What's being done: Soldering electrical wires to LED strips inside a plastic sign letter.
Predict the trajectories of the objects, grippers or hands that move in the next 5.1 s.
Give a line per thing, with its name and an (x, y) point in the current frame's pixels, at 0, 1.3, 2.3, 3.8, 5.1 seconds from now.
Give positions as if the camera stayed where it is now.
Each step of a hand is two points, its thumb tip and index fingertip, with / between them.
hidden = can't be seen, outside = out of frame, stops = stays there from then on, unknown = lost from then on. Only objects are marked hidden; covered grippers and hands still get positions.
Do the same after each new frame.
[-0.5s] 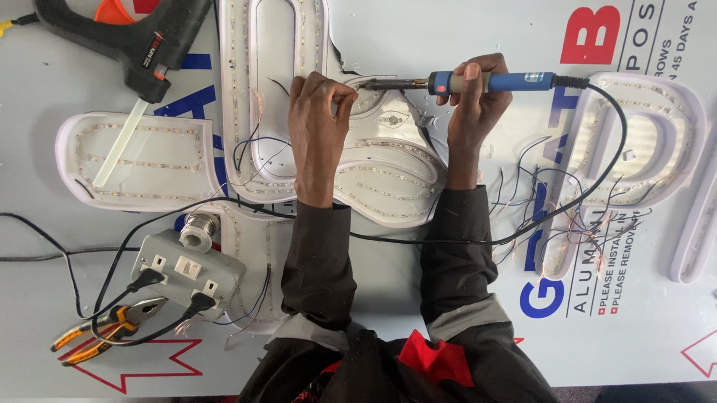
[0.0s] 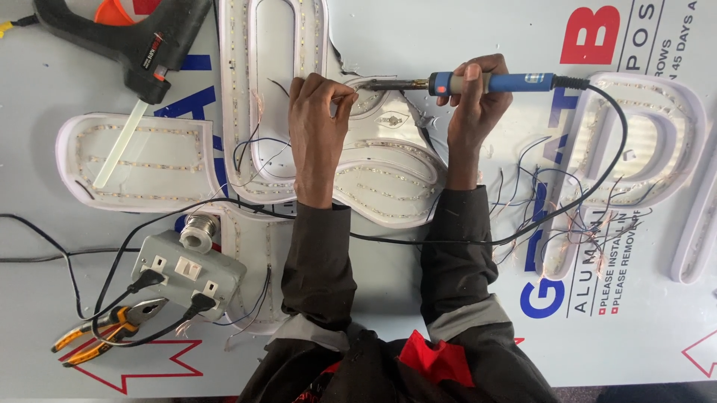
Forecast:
blue soldering iron: (459, 83) (461, 84) (468, 70) (497, 78) (501, 74)
short dark wire with stripped ends: hidden hidden hidden (498, 185) (350, 163)
thin piece of solder wire: (348, 92) (348, 94) hidden (327, 123) (327, 123)
left hand: (355, 94)/(349, 98) (346, 100)/(345, 104) (373, 116)/(374, 114) (489, 189)/(489, 172) (375, 138)/(370, 152)
right hand: (475, 63)/(462, 78) (478, 64)/(464, 77) (498, 55)/(487, 60) (520, 55)/(491, 61) (532, 56)/(505, 71)

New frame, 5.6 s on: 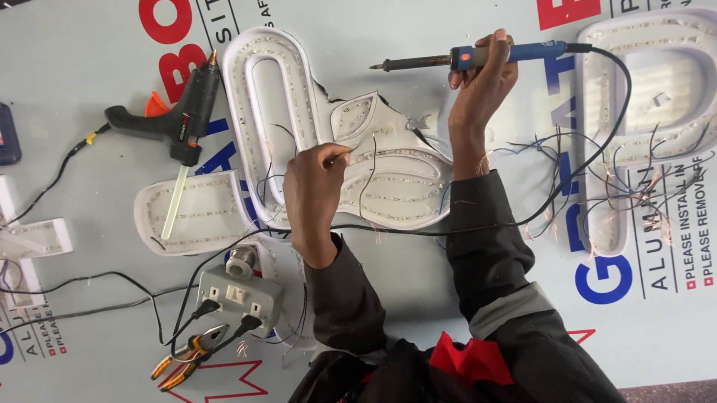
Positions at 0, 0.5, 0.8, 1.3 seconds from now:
thin piece of solder wire: (321, 147) (321, 147) (321, 147) (309, 118)
left hand: (344, 158)/(351, 154) (294, 124)/(287, 107) (248, 127)/(251, 106) (326, 123)/(326, 121)
right hand: (502, 34)/(478, 56) (506, 34)/(483, 55) (498, 34)/(478, 57) (481, 35)/(467, 55)

